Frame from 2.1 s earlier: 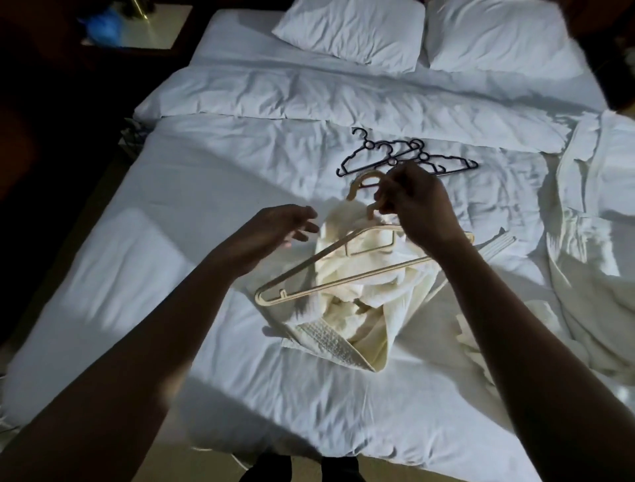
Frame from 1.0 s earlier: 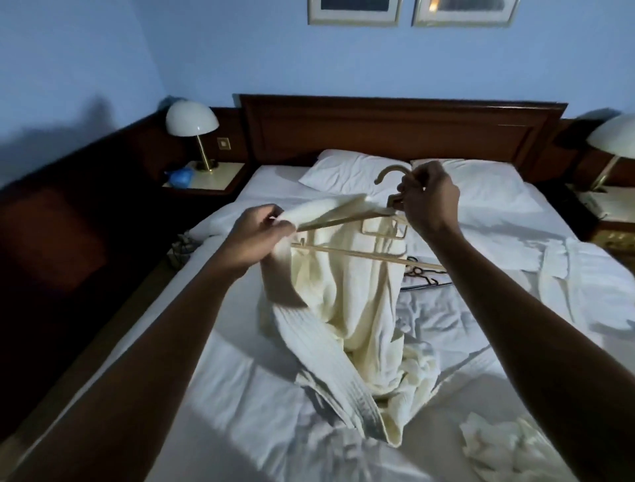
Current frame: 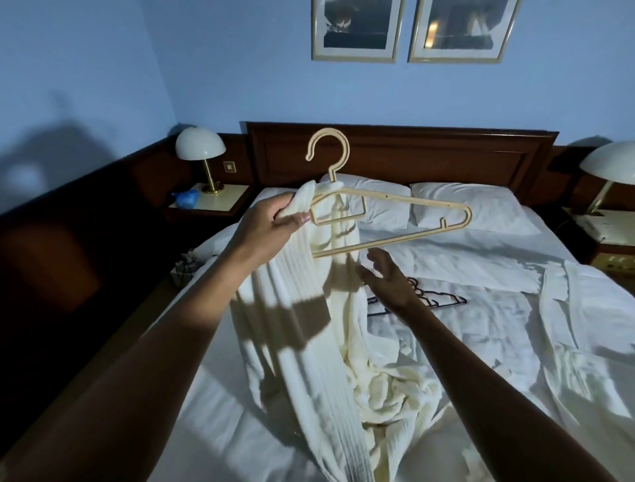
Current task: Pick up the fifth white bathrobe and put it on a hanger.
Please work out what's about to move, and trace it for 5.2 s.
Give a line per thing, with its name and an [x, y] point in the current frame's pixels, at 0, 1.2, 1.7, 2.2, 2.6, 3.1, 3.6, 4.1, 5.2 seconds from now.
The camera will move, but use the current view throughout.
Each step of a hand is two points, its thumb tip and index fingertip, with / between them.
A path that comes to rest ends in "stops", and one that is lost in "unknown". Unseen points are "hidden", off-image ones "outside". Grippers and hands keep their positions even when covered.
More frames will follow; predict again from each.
white bathrobe with pocket emblem: [317, 333] [345, 305] [357, 220] [329, 198] [355, 243] [390, 247] [412, 261] [207, 263] hidden
beige plastic hanger: [339, 209] [341, 179] [363, 14] outside [375, 70] [400, 78] [421, 118] [147, 96] hidden
left hand: [307, 212]/[311, 200] [315, 184]/[289, 195] [288, 204]/[283, 185] [248, 186]/[247, 176] [249, 214]/[243, 204] [409, 223]/[343, 187] [354, 228]/[354, 206] [103, 237]/[106, 227] unknown
right hand: [355, 267]/[362, 254] [382, 186]/[395, 173] [413, 22]/[416, 33] outside/[446, 4] [417, 69]/[424, 77] [444, 80]/[447, 96] [462, 130]/[464, 138] [200, 106]/[210, 110] unknown

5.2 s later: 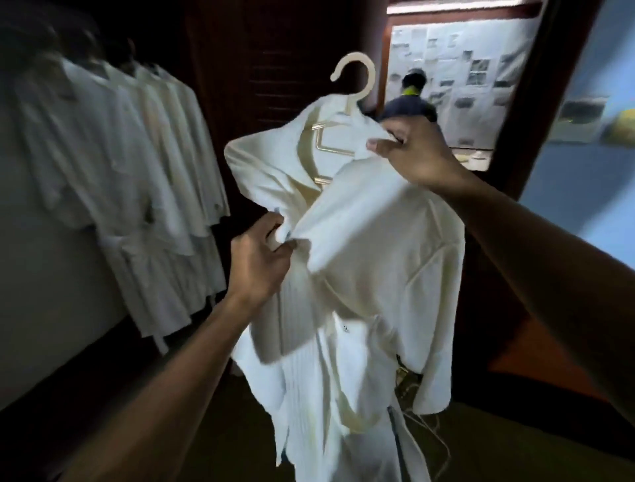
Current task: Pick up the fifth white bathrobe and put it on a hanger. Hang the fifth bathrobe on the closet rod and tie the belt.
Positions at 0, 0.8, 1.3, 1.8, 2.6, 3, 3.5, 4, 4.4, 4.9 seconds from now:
white bathrobe with pocket emblem: [342, 293] [123, 218] [45, 199] [40, 161] [66, 147] [82, 152] [71, 159] [66, 164] [57, 163] [68, 166]
beige plastic hanger: [337, 137] [73, 105] outside outside [7, 65] [33, 68] [28, 66] [27, 66] [20, 66] [22, 67]
left hand: [295, 242]/[284, 235] [45, 202]/[46, 206] outside outside [3, 48]/[17, 58] [28, 53]/[39, 62] outside outside outside [70, 124]/[68, 125]
right hand: [369, 144]/[392, 154] [106, 102]/[109, 91] [29, 89]/[29, 78] [12, 41]/[5, 31] [60, 43]/[58, 39] [43, 36]/[54, 37] [46, 68]/[53, 67] [49, 66]/[55, 68] [41, 69]/[50, 67] [129, 128]/[135, 125]

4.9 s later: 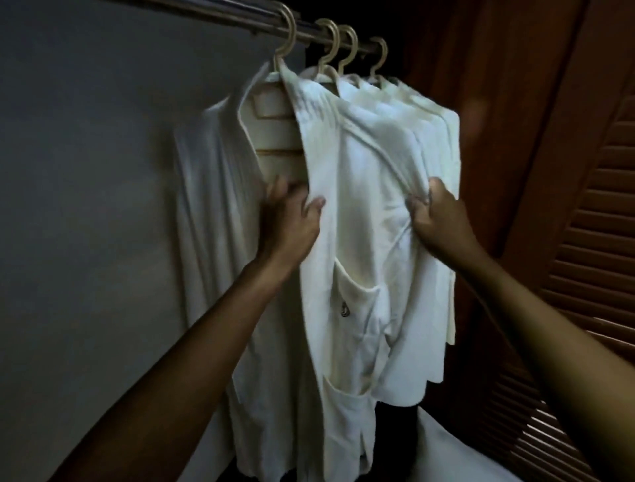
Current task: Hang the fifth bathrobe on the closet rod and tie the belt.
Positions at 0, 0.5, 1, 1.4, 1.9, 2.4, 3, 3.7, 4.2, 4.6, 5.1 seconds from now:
white bathrobe with pocket emblem: [303, 278] [333, 276] [313, 282] [312, 283] [315, 268] [298, 274] [301, 283] [297, 306] [309, 286] [314, 276] [306, 277]
white bathrobe belt: hidden hidden hidden hidden hidden hidden [312, 433] [346, 436] [410, 431] [433, 445] [384, 478]
left hand: [320, 201]/[310, 200] [329, 163]/[307, 161] [315, 156]/[300, 172] [318, 169]/[319, 168] [303, 269]/[302, 259] [285, 337]/[269, 320] [268, 403]/[254, 393] [290, 419]/[301, 393] [341, 362]/[325, 356] [400, 350]/[366, 342] [231, 320]/[235, 314]
right hand: [412, 205]/[421, 197] [499, 133]/[481, 154] [406, 158]/[425, 172] [391, 180]/[401, 194] [402, 228]/[424, 222] [318, 342]/[328, 313] [324, 436]/[313, 411] [367, 451]/[353, 426] [447, 475]/[434, 454] [411, 413]/[415, 373] [402, 391]/[400, 395]

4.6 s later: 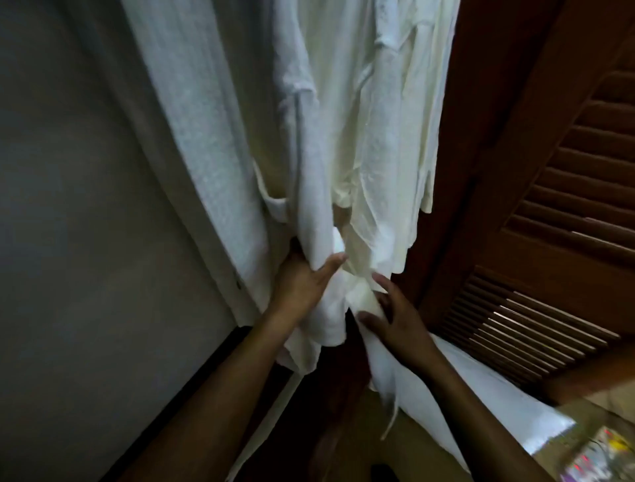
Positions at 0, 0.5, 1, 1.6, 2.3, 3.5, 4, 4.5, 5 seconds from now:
white bathrobe with pocket emblem: [248, 169] [249, 170] [261, 162] [255, 164] [277, 176] [275, 192] [229, 209] [240, 229] [240, 229]
white bathrobe belt: [375, 343] [319, 372] hidden hidden hidden [221, 423] [256, 468] [311, 437] [333, 424]
left hand: [347, 253]/[316, 246] [138, 222]/[143, 215] [142, 146]/[140, 138] [217, 217]/[222, 227] [210, 262]/[216, 246] [239, 422]/[244, 426] [303, 480]/outside [328, 446]/[341, 439] [306, 409]/[341, 403]
right hand: [355, 315]/[368, 276] [347, 295]/[344, 299] [360, 297]/[352, 283] [278, 265]/[285, 275] [283, 278]/[291, 239] [323, 277]/[335, 236] [415, 410]/[411, 388] [375, 429]/[359, 434] [356, 452]/[371, 468]

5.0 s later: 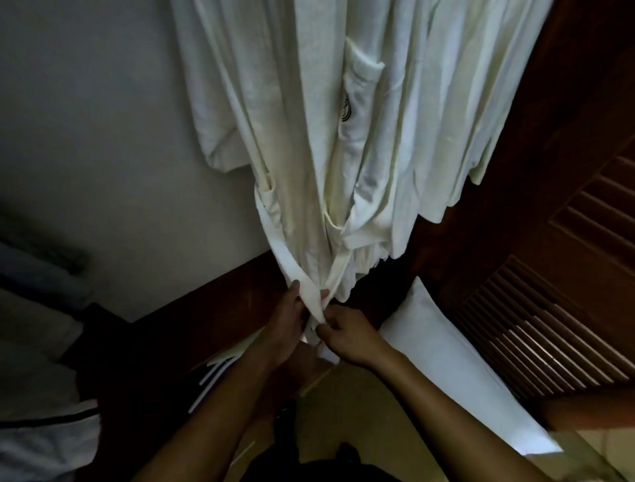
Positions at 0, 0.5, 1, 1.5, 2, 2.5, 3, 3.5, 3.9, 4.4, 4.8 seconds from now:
white bathrobe belt: [310, 296] [304, 278] [303, 295] [306, 287] [303, 287] [300, 285] [286, 230] [296, 194] [289, 214] [274, 209] [284, 209]
left hand: [295, 284]/[324, 295] [303, 276]/[305, 270] [306, 300]/[306, 302] [317, 280]/[310, 280] [323, 302]/[303, 286] [299, 286]/[294, 288] [284, 248]/[286, 245] [232, 175]/[244, 202] [253, 232]/[259, 230] [253, 216]/[259, 217] [245, 226]/[247, 229]
right hand: [320, 323]/[325, 334] [346, 317]/[349, 326] [328, 285]/[312, 277] [324, 295]/[322, 287] [314, 268]/[312, 267] [369, 307]/[370, 310] [304, 228]/[301, 224] [399, 206]/[399, 201] [340, 272]/[347, 265] [328, 208]/[325, 204] [358, 226]/[357, 222]

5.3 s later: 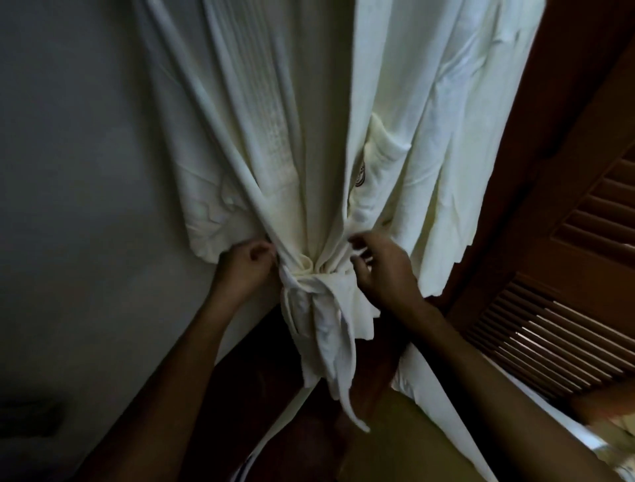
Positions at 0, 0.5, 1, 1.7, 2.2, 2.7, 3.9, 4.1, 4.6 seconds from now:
white bathrobe with pocket emblem: [303, 174] [303, 159] [306, 157] [308, 153] [309, 149] [319, 148] [302, 161] [291, 153] [302, 158]
left hand: [272, 254]/[276, 255] [268, 41]/[212, 24] outside unknown
right hand: [355, 256]/[350, 240] [334, 77]/[366, 6] outside unknown

